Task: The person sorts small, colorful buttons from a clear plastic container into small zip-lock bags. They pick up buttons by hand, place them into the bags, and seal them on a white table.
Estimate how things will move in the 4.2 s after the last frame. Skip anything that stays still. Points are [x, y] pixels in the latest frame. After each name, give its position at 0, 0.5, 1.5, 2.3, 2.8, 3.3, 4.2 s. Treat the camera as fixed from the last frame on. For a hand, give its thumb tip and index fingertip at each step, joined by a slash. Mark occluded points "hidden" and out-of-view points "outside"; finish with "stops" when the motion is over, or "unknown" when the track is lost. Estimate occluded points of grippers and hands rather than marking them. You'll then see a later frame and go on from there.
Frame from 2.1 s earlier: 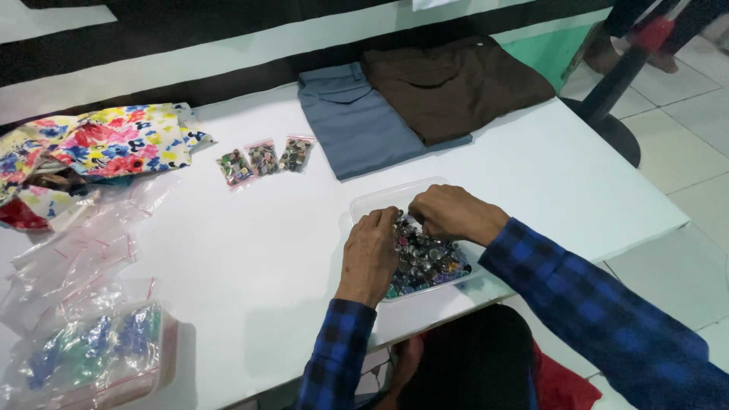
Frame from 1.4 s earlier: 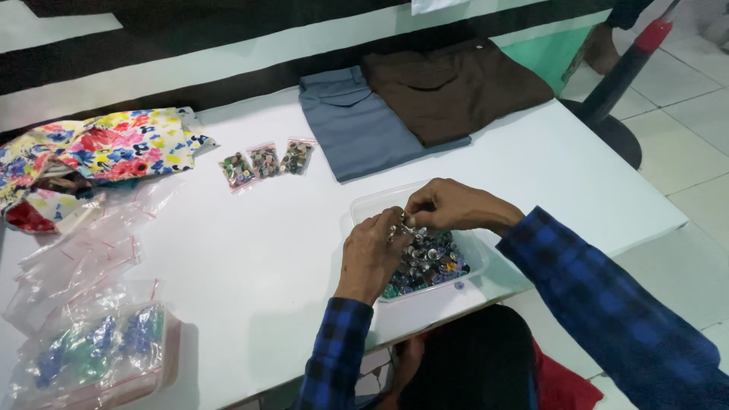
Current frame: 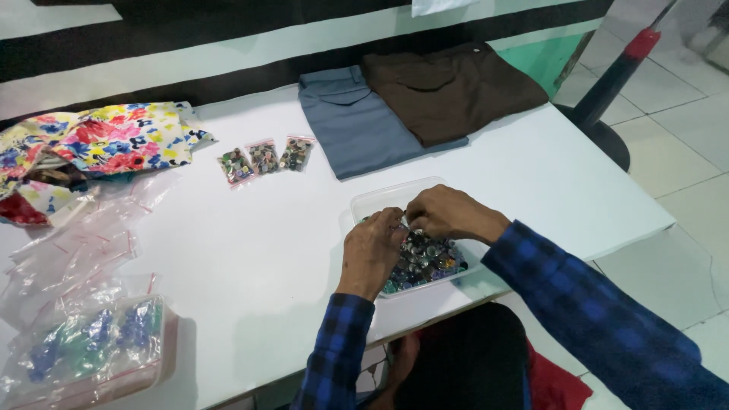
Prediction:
right hand: [411, 223]/[411, 224] [408, 224]/[399, 234] [431, 204]/[425, 215] [437, 219]/[427, 216] [436, 194]/[428, 200] [423, 212]/[420, 209] [410, 219]/[398, 211]

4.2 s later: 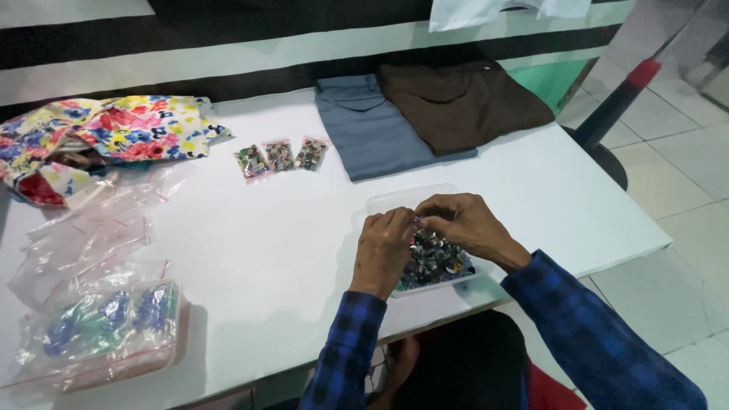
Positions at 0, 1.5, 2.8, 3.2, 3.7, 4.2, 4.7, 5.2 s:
small bunch of translucent purple buttons: [417, 221] [298, 290] stops
left hand: [410, 225]/[413, 223] [302, 301]/[293, 282] [408, 248]/[418, 247] [413, 249]/[421, 245] [413, 245]/[416, 238] [419, 242]/[422, 234] [412, 240]/[418, 235] [414, 245]/[416, 240]
right hand: [424, 220]/[412, 212] [302, 294]/[298, 278] [434, 212]/[430, 211] [455, 227]/[450, 225] [434, 222]/[435, 221] [440, 225]/[432, 230] [445, 237]/[429, 245] [444, 240]/[438, 235]

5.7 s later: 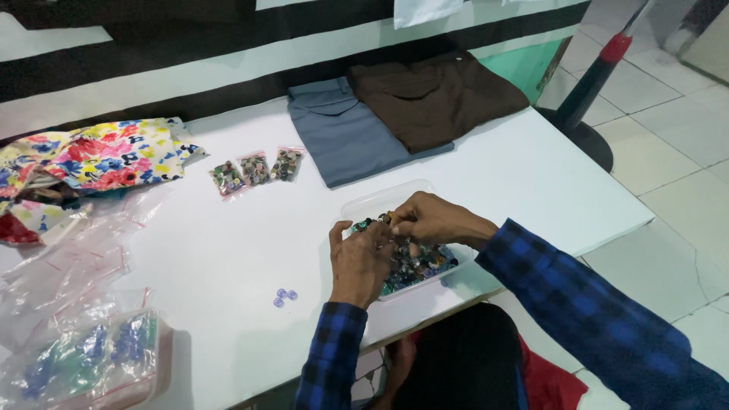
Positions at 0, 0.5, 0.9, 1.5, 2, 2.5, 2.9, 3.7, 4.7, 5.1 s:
small bunch of translucent purple buttons: hidden hidden hidden hidden hidden [301, 316] [279, 310] hidden hidden hidden
left hand: [392, 246]/[391, 235] [393, 247]/[393, 240] [393, 250]/[393, 246] [391, 250]/[393, 245] [399, 238]/[397, 235] [295, 318]/[293, 321] [280, 316]/[276, 311] [274, 326]/[273, 301] [268, 323]/[266, 298] [269, 325]/[267, 299]
right hand: [397, 232]/[390, 240] [400, 234]/[393, 240] [409, 228]/[399, 232] [421, 220]/[418, 222] [407, 233]/[394, 228] [303, 324]/[300, 309] [285, 315]/[283, 303] [285, 317]/[278, 293] stops

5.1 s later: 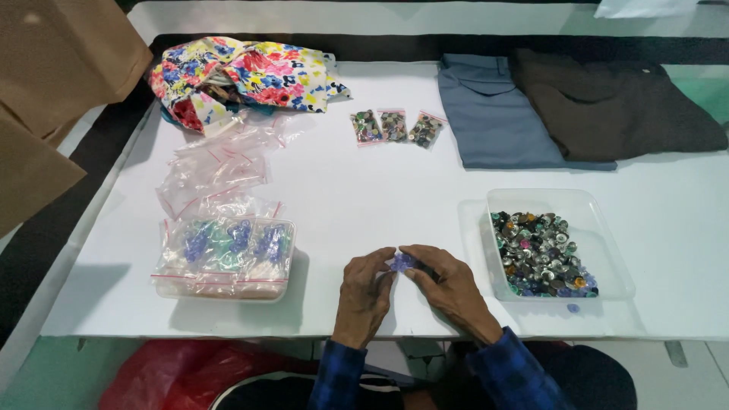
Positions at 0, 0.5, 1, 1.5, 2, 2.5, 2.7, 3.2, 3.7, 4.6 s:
left hand: [388, 278]/[395, 253] [391, 277]/[394, 251] [402, 275]/[398, 248] [537, 257]/[543, 255] [539, 260]/[551, 251] [537, 251]/[545, 250] [537, 252]/[546, 252] [534, 258]/[539, 254] [534, 258]/[540, 256] [554, 246]/[557, 223]
right hand: [408, 271]/[403, 248] [408, 273]/[403, 247] [416, 283]/[424, 249] [607, 257]/[593, 265] [606, 245]/[576, 252] [577, 241]/[566, 238] [559, 245]/[559, 238] [568, 246]/[562, 243] [575, 235]/[570, 228] [562, 233]/[549, 229]

